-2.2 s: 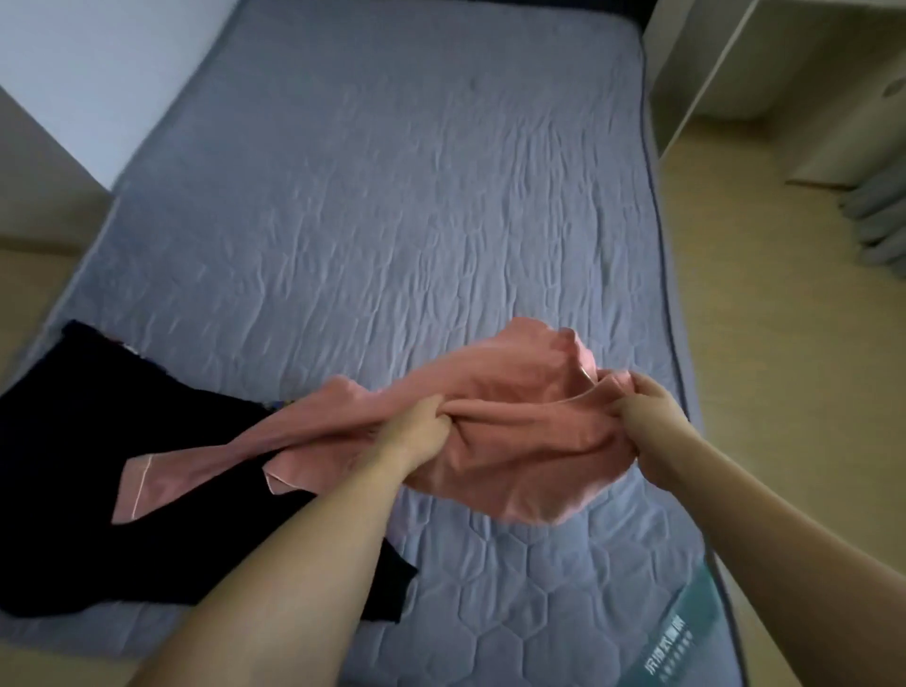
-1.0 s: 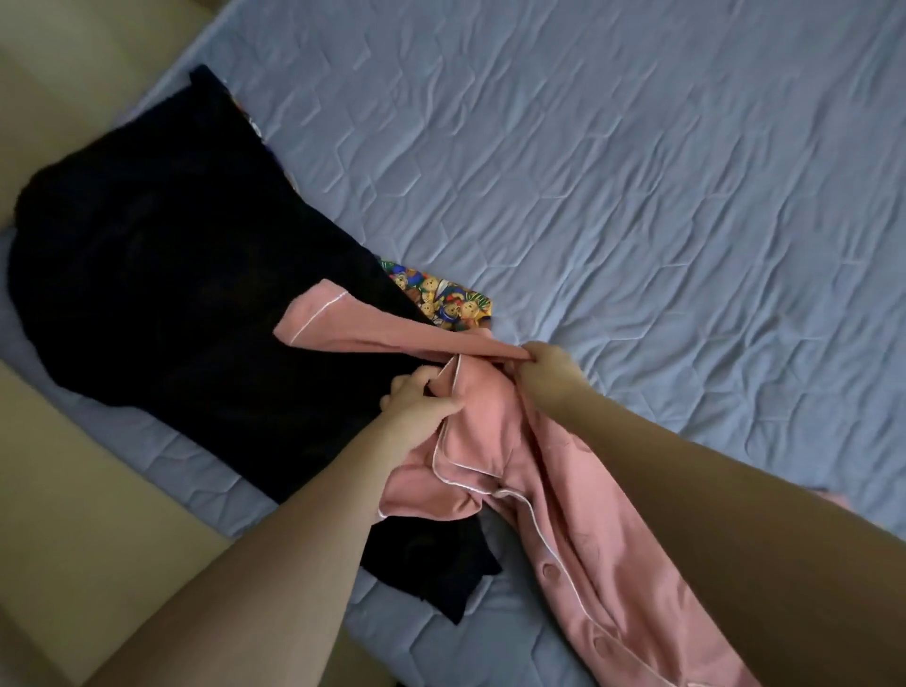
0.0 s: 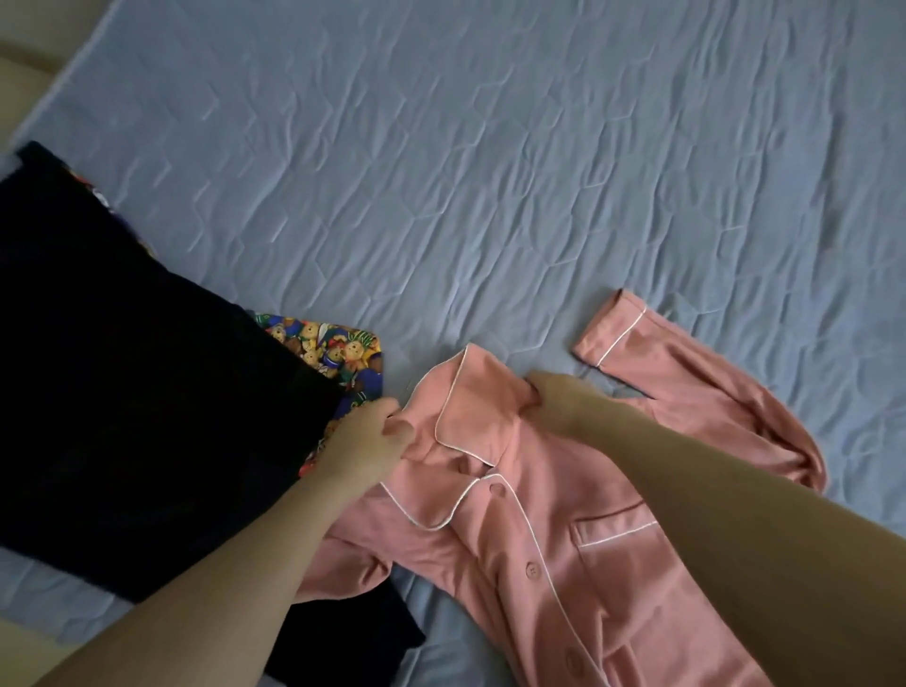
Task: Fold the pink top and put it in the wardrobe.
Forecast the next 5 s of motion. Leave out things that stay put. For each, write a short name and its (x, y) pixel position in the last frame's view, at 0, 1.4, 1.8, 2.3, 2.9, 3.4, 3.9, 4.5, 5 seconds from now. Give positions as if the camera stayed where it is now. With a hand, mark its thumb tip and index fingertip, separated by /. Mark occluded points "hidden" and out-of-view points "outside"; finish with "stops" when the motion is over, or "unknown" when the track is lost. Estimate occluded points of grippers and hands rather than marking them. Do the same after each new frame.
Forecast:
pink pajama top: (559, 545) (616, 387) (602, 400) (604, 390) (593, 465) (527, 465) (592, 449) (640, 542) (602, 567)
left hand: (402, 422)/(387, 434) (574, 216)/(559, 198) (560, 314)/(541, 275) (566, 308)/(549, 265) (398, 503)/(366, 502) (120, 365)/(105, 331) (481, 509)/(473, 525) (640, 623)/(656, 631) outside/(556, 664)
right hand: (521, 404)/(525, 397) (713, 262)/(716, 260) (649, 296)/(667, 267) (651, 296)/(666, 268) (473, 476)/(473, 413) (398, 411)/(412, 400) (651, 546)/(727, 511) (744, 588)/(754, 564) (717, 541)/(759, 499)

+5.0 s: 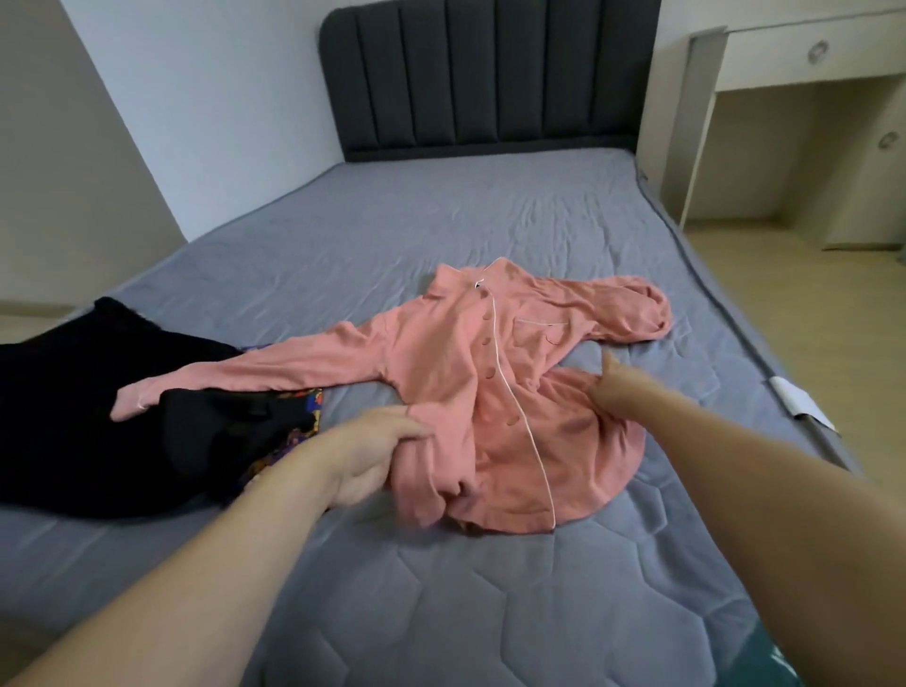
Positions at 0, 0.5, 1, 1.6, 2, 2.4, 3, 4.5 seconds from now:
pink pajama top: (488, 390) (502, 414) (512, 415) (517, 399) (522, 388) (518, 399) (491, 400) (547, 391)
left hand: (434, 436)/(451, 428) (424, 428)/(419, 422) (521, 534)/(511, 525) (565, 351)/(551, 332) (567, 347)/(557, 324) (568, 354)/(555, 328) (413, 310)/(424, 328) (622, 288)/(618, 289)
right hand: (587, 383)/(610, 358) (798, 534)/(843, 556) (702, 404)/(707, 407) (673, 326)/(671, 337) (649, 286)/(641, 281) (822, 289)/(809, 285) (529, 344)/(523, 331) (646, 346)/(649, 339)

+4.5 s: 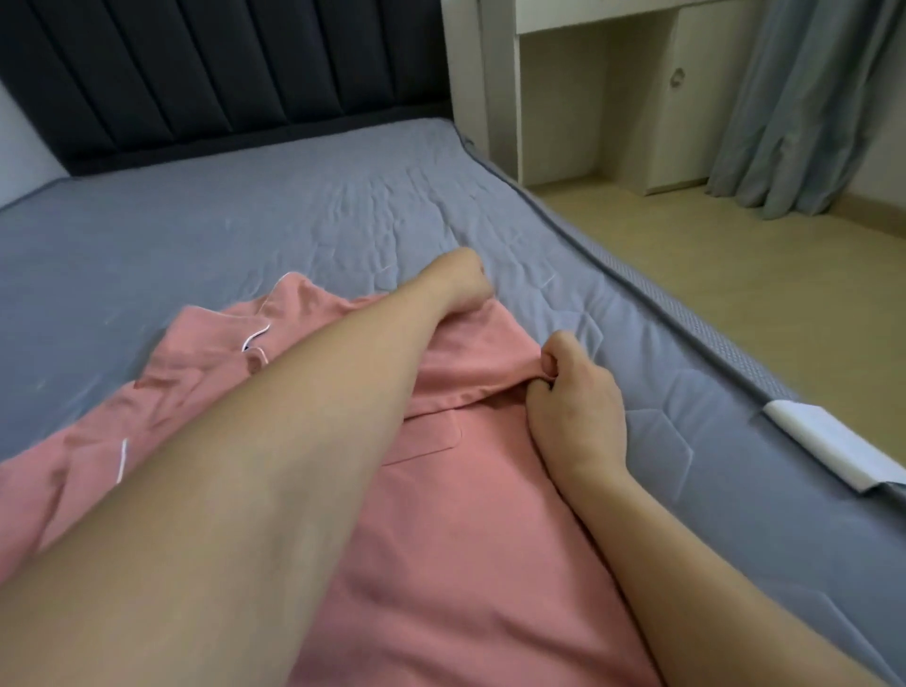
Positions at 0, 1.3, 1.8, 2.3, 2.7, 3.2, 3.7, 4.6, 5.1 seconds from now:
pink pajama top: (411, 503) (254, 608) outside (27, 677) (340, 514) (316, 511) (315, 515) (329, 510) (325, 516)
left hand: (483, 285)/(478, 287) outside outside outside (423, 218)/(420, 230) (235, 394)/(219, 402) (166, 412)/(166, 431) (225, 371)/(229, 375) (245, 434)/(234, 382)

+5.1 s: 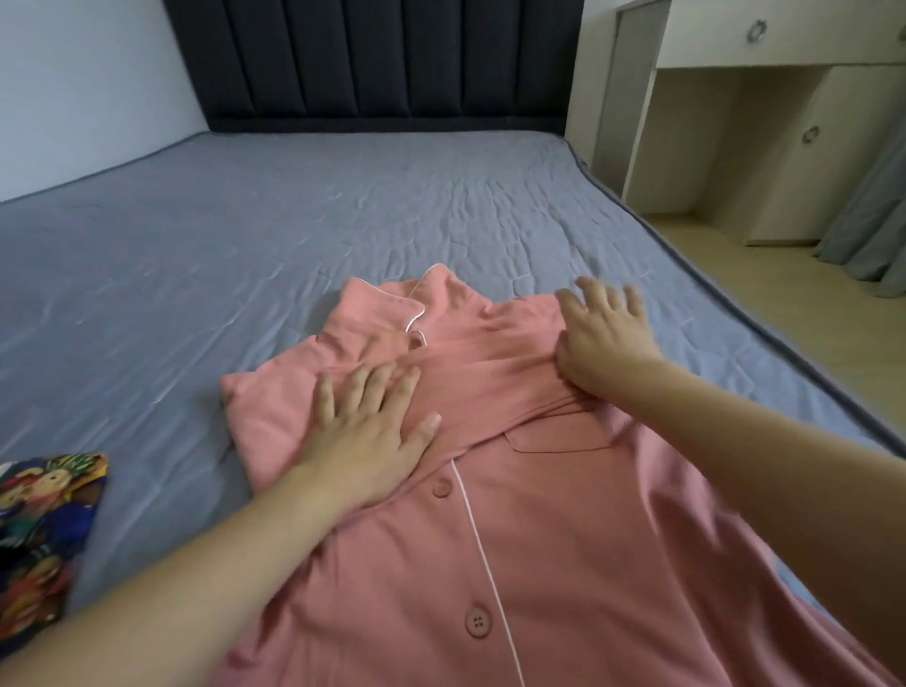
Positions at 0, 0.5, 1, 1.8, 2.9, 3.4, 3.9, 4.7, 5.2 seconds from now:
pink pajama top: (474, 489) (463, 464) (456, 458) (467, 502) outside (477, 637) (480, 538) (467, 452) (425, 451)
left hand: (436, 404)/(413, 355) (382, 318)/(339, 304) (374, 321)/(370, 300) (426, 427)/(413, 366) outside outside/(323, 679) (237, 549)/(255, 500) (315, 445)/(284, 420) (211, 396)/(202, 421)
right hand: (561, 330)/(565, 290) (458, 323)/(492, 295) (486, 320)/(468, 310) (465, 369)/(464, 332) (862, 642)/(884, 572) outside/(602, 672) (703, 435)/(677, 410) (575, 303)/(570, 292) (345, 339)/(361, 329)

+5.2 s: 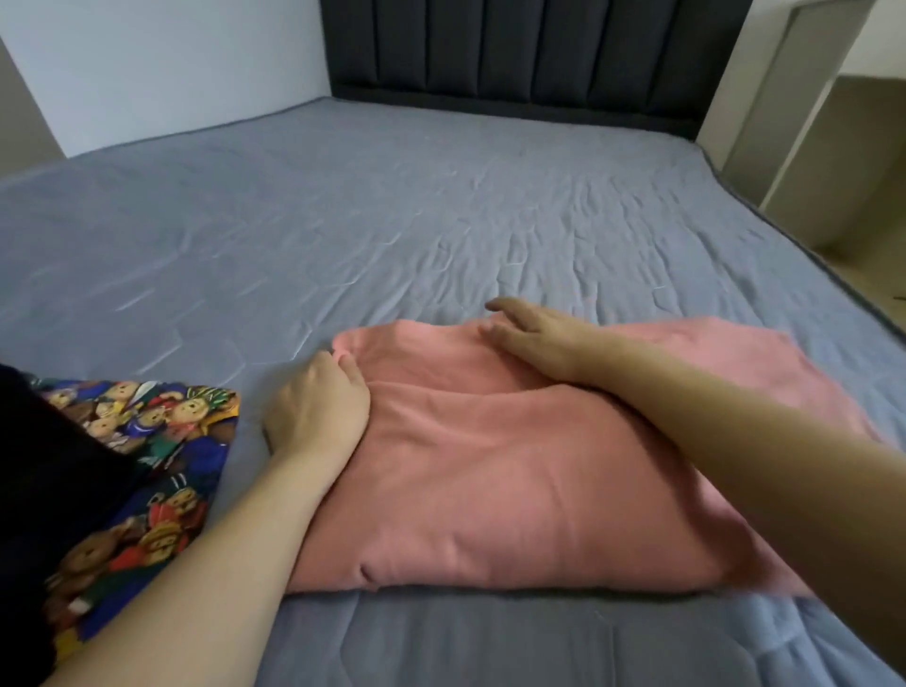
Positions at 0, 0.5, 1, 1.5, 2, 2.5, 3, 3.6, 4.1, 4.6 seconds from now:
pink pajama top: (545, 460) (518, 455) (720, 362) hidden hidden outside (560, 524) (497, 554) (567, 588) hidden
left hand: (337, 354)/(320, 377) (388, 414)/(395, 436) (436, 216)/(431, 218) unknown
right hand: (482, 321)/(490, 313) (435, 351)/(462, 347) outside unknown

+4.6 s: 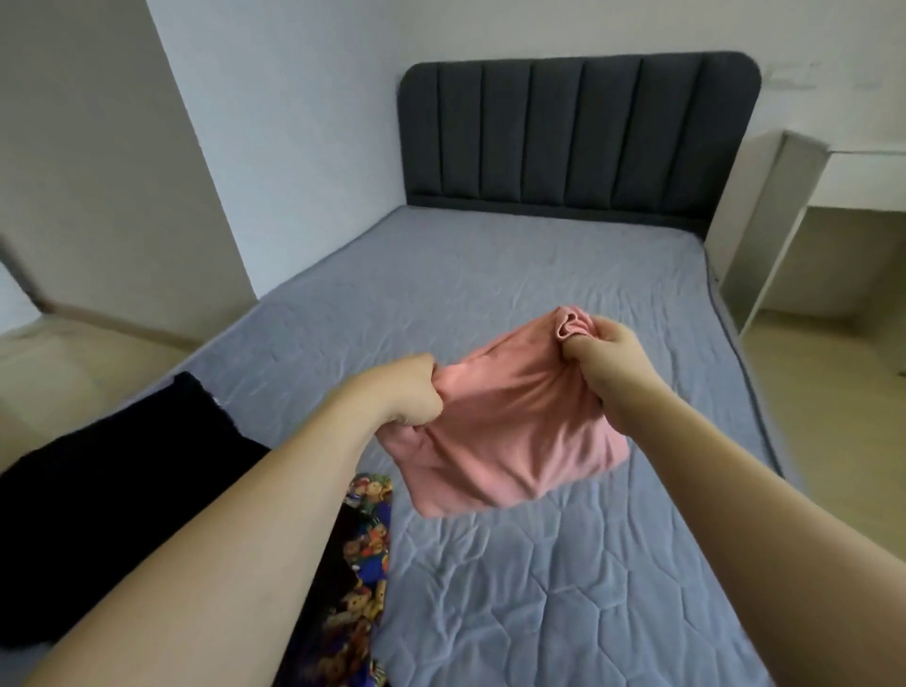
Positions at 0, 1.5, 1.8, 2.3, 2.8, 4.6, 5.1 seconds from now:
pink pajama top: (507, 425) hidden outside outside outside outside outside

